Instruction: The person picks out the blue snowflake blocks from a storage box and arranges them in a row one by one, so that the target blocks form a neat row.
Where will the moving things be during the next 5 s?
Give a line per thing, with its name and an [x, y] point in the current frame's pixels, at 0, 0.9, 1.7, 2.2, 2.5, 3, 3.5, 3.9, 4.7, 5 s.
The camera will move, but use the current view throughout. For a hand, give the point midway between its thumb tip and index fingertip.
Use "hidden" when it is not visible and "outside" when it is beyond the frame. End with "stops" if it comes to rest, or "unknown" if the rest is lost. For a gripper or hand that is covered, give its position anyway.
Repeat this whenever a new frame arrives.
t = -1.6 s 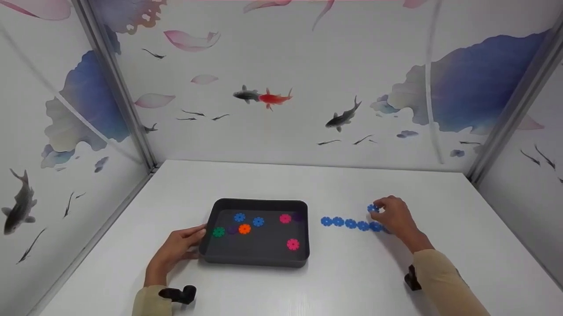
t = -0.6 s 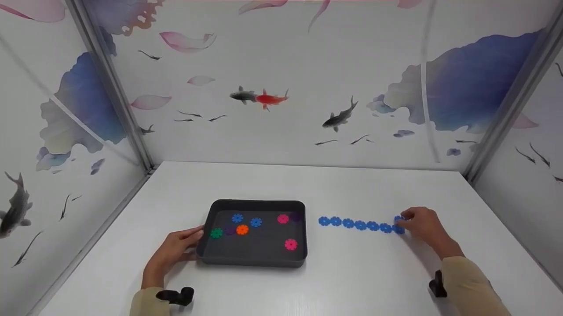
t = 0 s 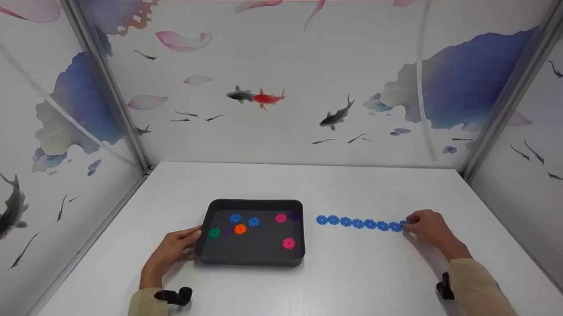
right hand: [408, 225] [409, 229] [393, 214] [357, 202] [331, 200] [297, 207] [285, 209] [266, 213] [260, 222] [260, 224]

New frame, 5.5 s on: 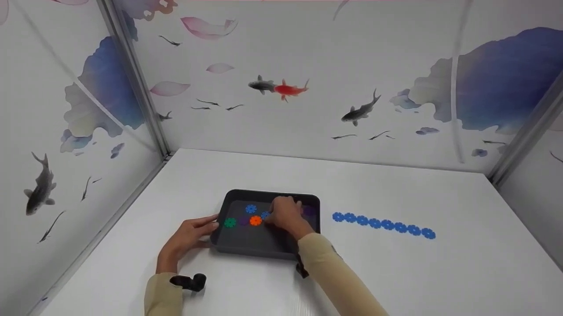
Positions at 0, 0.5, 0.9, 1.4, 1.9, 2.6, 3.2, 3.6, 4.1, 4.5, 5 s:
blue snowflake block: [267, 215] [280, 205] [317, 191] [384, 193] [424, 210] [441, 233] [442, 236] stops
right hand: [272, 219] [287, 209] [323, 194] [388, 197] [428, 213] [448, 236] [429, 223] [371, 198] [316, 191] [296, 191] [271, 198]

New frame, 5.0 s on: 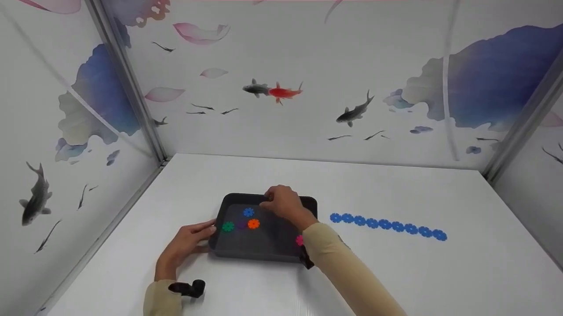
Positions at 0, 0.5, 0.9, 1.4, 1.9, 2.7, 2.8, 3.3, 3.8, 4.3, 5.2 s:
blue snowflake block: [249, 212] [249, 212] [248, 213] [248, 213] [249, 214] [251, 217] [251, 216] [255, 206] [291, 199] [336, 193] [407, 205]
right hand: [268, 201] [258, 210] [255, 213] [256, 215] [255, 215] [257, 219] [258, 219] [261, 210] [295, 199] [340, 195] [409, 208]

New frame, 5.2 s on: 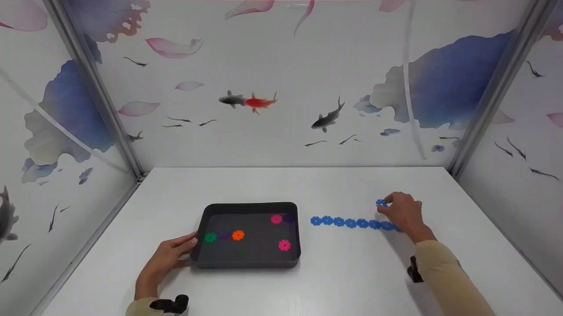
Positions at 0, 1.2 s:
blue snowflake block: [381, 203] [425, 229]
right hand: [384, 206] [429, 230]

